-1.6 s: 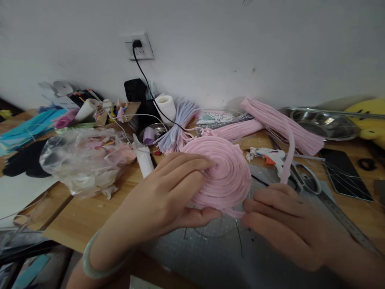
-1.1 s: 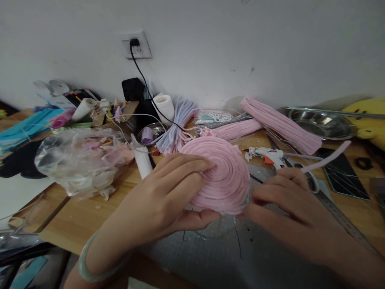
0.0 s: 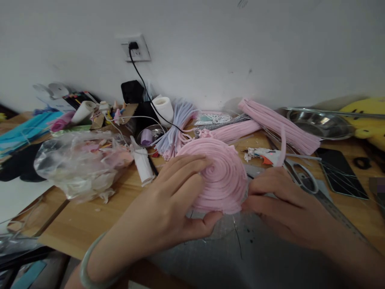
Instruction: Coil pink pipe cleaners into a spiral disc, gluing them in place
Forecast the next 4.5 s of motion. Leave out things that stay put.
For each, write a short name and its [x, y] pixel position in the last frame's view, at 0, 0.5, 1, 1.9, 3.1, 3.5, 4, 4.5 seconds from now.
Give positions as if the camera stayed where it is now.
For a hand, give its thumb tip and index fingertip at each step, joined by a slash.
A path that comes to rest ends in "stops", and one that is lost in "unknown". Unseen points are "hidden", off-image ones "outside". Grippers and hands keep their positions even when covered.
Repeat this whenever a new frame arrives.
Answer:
pink pipe cleaner spiral disc: [213, 174] [211, 176] [213, 175] [219, 176] [221, 181] stops
pink pipe cleaner strand: [280, 161] [278, 157] [250, 168] [262, 167] [260, 171] [258, 172] [258, 174] [258, 169]
left hand: [212, 206]/[209, 191] [218, 209]/[211, 196] [219, 207]/[212, 190] [215, 213]/[201, 195] [213, 218]/[221, 159] [213, 220]/[223, 160] [215, 223]/[221, 164] [226, 259]/[213, 160]
right hand: [252, 198]/[242, 209] [252, 191]/[242, 206] [237, 191]/[258, 186] [248, 198]/[256, 201] [248, 200]/[262, 205] [250, 202]/[259, 204] [250, 202]/[258, 206] [247, 205]/[259, 208]

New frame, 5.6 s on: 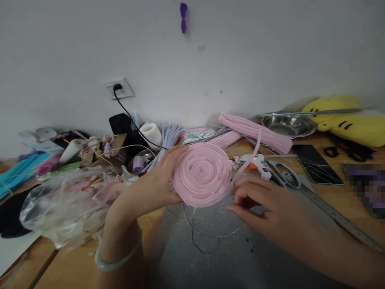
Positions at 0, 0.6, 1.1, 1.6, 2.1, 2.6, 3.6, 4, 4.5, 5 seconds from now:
pink pipe cleaner strand: [245, 165] [249, 171] [242, 187] [246, 187] [247, 189] [261, 183] [236, 191] [233, 194] stops
white hot glue gun: [256, 163] [256, 163] [256, 163] [256, 163] [253, 158] [298, 116] [285, 147] [279, 161] stops
left hand: [193, 193]/[191, 148] [224, 206]/[225, 194] [213, 200]/[219, 190] [215, 202]/[221, 190] [213, 205]/[215, 194] [210, 206]/[210, 195] stops
right hand: [231, 202]/[241, 212] [238, 207]/[243, 205] [261, 182]/[259, 187] [267, 166]/[283, 179] [252, 163]/[265, 175] [293, 138]/[297, 134] unknown

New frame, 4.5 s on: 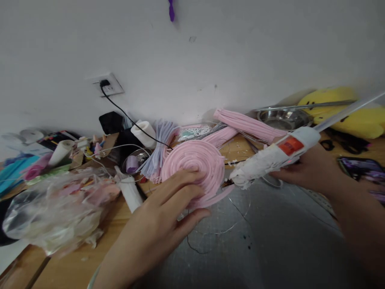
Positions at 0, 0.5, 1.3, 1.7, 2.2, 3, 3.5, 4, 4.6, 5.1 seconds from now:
pink pipe cleaner spiral disc: [193, 172] [193, 171] [192, 172] [192, 171] [192, 172] [193, 172] [194, 172] [196, 172] [197, 172] [187, 190]
pink pipe cleaner strand: [227, 192] [227, 191] [239, 181] [230, 189] [240, 181] [242, 182] [246, 177] [240, 156] [241, 136] [239, 151]
white hot glue gun: [276, 157] [278, 156] [277, 144] [277, 153] [271, 135] [253, 151] [249, 150] stops
left hand: [203, 210]/[202, 196] [203, 209]/[202, 195] [202, 211]/[201, 198] [202, 211]/[201, 197] [202, 210]/[202, 197] [203, 210]/[203, 198] [203, 207]/[204, 198] [209, 209]/[206, 201] [206, 202]/[207, 203] [171, 231]/[186, 211]
right hand: [268, 165]/[274, 164] [268, 163]/[275, 164] [272, 154]/[279, 156] [267, 162]/[274, 162] [266, 147]/[278, 145] [259, 149]/[260, 160] [253, 169]/[253, 174] [242, 154]/[239, 157] [230, 148]/[225, 147] [225, 172]/[217, 176]

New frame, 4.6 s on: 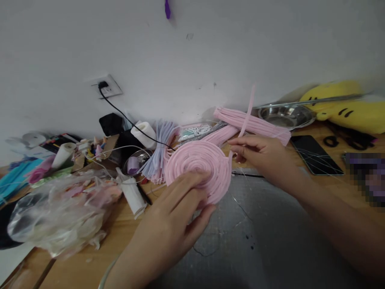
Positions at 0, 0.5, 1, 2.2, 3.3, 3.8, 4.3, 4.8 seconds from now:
pink pipe cleaner spiral disc: [197, 173] [187, 192] [186, 197] [195, 195] [200, 193] [199, 194] stops
pink pipe cleaner strand: [241, 135] [239, 151] [231, 152] [210, 152] [205, 150] [204, 154] [204, 150] [205, 149]
left hand: [207, 204]/[207, 204] [171, 234]/[186, 213] [197, 242]/[217, 190] outside unknown
right hand: [230, 147]/[225, 147] [225, 172]/[217, 177] [223, 178]/[214, 176] [221, 169]/[214, 169] [226, 172]/[219, 176] [225, 174]/[218, 173] [226, 172]/[219, 171] [225, 171]/[221, 170]

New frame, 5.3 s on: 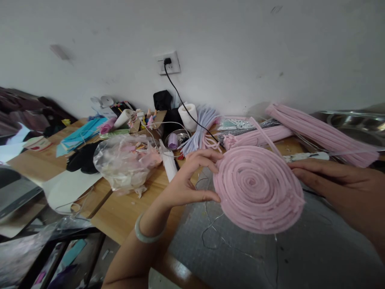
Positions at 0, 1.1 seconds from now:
pink pipe cleaner strand: [270, 143] [304, 150]
left hand: [222, 207]/[219, 175] [201, 225]/[211, 226]
right hand: [292, 172]/[282, 169] [312, 186]/[301, 179]

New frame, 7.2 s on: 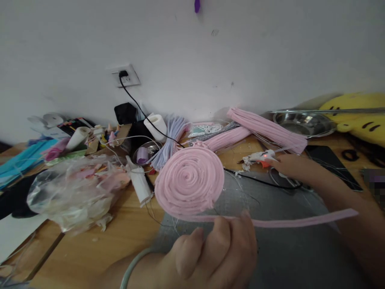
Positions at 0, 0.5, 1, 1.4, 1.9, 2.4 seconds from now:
pink pipe cleaner spiral disc: hidden [190, 180] [193, 181] [192, 182] [187, 181] [200, 166]
pink pipe cleaner strand: hidden [276, 216] [259, 168] [250, 158] [240, 158] [259, 159]

